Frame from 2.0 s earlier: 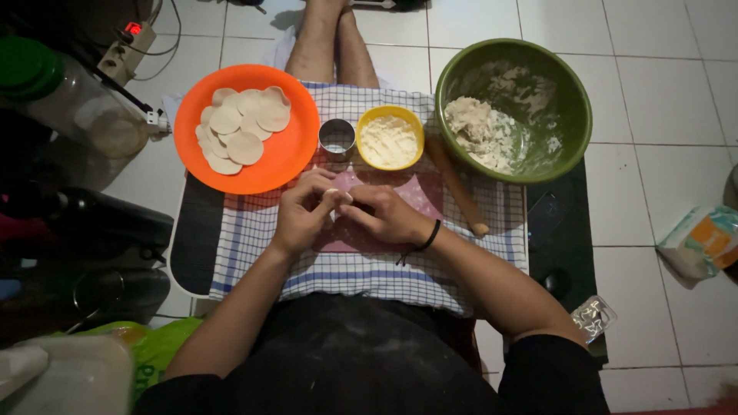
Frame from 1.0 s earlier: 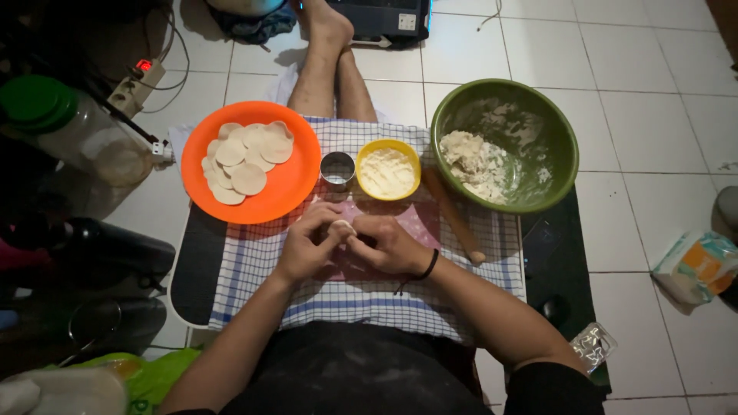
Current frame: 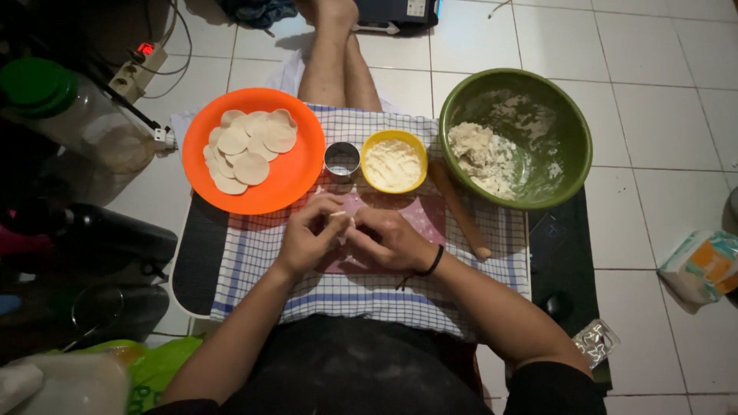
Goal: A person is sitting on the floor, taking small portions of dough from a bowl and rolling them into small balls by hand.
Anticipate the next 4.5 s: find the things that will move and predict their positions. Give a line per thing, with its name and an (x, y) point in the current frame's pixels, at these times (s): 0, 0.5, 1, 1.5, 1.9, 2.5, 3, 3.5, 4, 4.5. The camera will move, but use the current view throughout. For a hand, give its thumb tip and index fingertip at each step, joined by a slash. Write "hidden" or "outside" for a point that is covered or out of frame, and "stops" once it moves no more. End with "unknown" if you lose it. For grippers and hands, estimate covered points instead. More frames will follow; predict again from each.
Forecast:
small piece of dough: (343, 221) (349, 226) (347, 224) (351, 231) (344, 195) (341, 216) (342, 219) stops
left hand: (348, 219)/(345, 223) (349, 220)/(349, 225) (350, 219)/(350, 228) (354, 223)/(346, 232) (346, 193)/(346, 194) (339, 215)/(336, 219) (347, 216)/(346, 222) (345, 214)/(343, 225) (348, 221)/(350, 228) (344, 223)/(345, 225)
right hand: (349, 236)/(350, 232) (353, 234)/(362, 243) (348, 234)/(362, 245) (348, 242)/(364, 244) (355, 206)/(352, 202) (346, 223)/(352, 221) (345, 219)/(347, 226) (347, 224)/(351, 232) (342, 236)/(348, 233) (350, 225)/(353, 223)

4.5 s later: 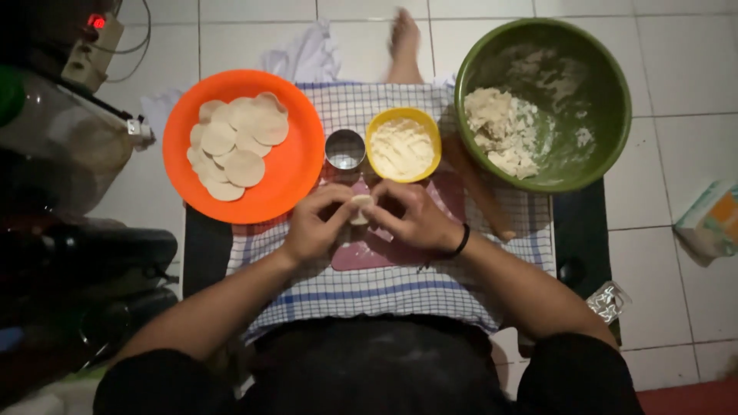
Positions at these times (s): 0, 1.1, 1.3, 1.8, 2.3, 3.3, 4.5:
small piece of dough: (361, 209) (365, 207) (367, 199) (368, 206) (366, 204) (372, 207) (381, 214)
left hand: (361, 208)/(362, 209) (366, 201)/(368, 206) (368, 197)/(368, 198) (366, 202)/(364, 205) (366, 203)/(367, 209) (372, 204)/(370, 209) (383, 201)/(379, 204)
right hand: (367, 210)/(370, 207) (369, 213)/(374, 219) (369, 205)/(384, 215) (366, 218)/(373, 215) (366, 208)/(387, 221) (368, 218)/(381, 224) (373, 229)/(382, 232)

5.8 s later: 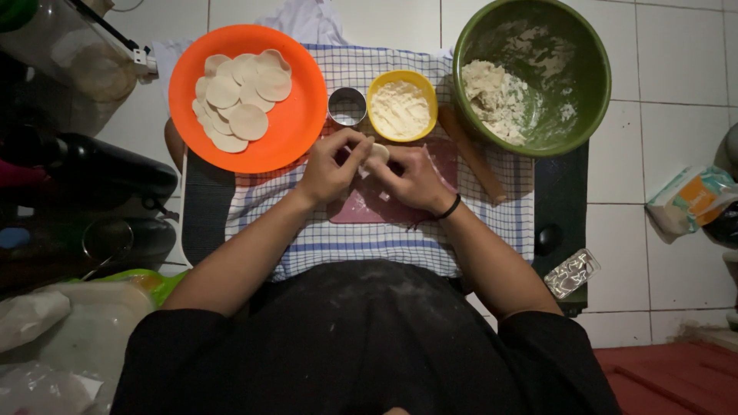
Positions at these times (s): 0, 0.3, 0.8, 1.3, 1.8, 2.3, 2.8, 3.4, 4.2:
small piece of dough: (377, 154) (378, 162) (375, 156) (374, 150) (376, 148) (373, 150) (369, 151) (366, 144) (370, 150)
left hand: (369, 143)/(370, 151) (375, 148)/(374, 158) (371, 146)/(369, 167) (377, 145)/(378, 153) (372, 141)/(373, 144) (373, 144)/(375, 149) (369, 146)/(370, 152) (374, 150)/(376, 147) (366, 140)/(369, 144)
right hand: (369, 165)/(384, 179) (371, 166)/(385, 182) (376, 159)/(385, 175) (372, 160)/(390, 182) (369, 163)/(381, 170) (373, 157)/(381, 170) (380, 153)/(379, 164) (376, 154)/(375, 165) (382, 155)/(378, 155)

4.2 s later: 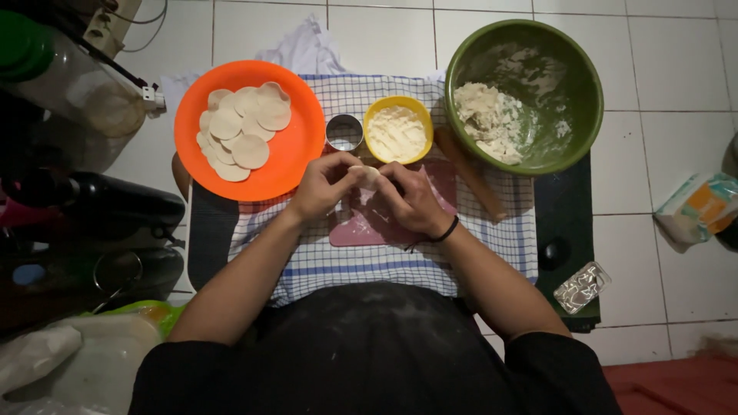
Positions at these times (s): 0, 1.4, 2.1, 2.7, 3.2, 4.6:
right hand: (378, 182)/(375, 182) (366, 192)/(376, 199) (373, 184)/(375, 192) (378, 178)/(376, 182) (367, 189)/(368, 194) (370, 183)/(374, 192)

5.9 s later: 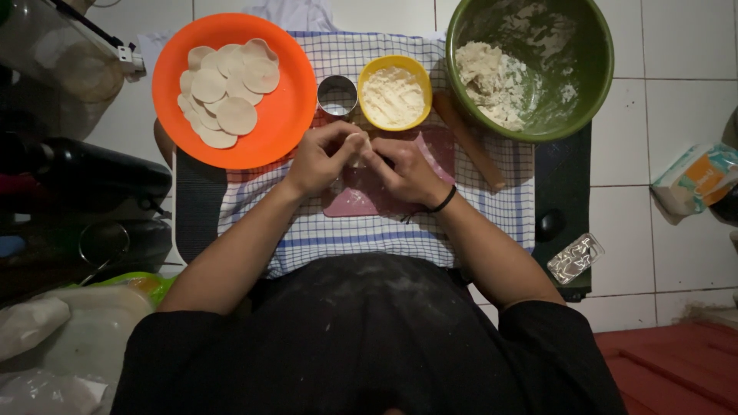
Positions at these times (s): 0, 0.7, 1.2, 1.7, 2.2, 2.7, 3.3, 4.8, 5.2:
small piece of dough: (360, 148) (365, 139) (363, 147) (366, 140) (367, 134) (362, 148) (361, 145) (363, 138) (361, 138)
right hand: (363, 154)/(370, 167) (372, 144)/(371, 147) (360, 160)/(369, 167) (374, 144)/(375, 152) (376, 140)/(375, 145) (367, 150)/(364, 152) (361, 158)/(363, 154) (366, 146)/(365, 147) (367, 146)/(366, 148)

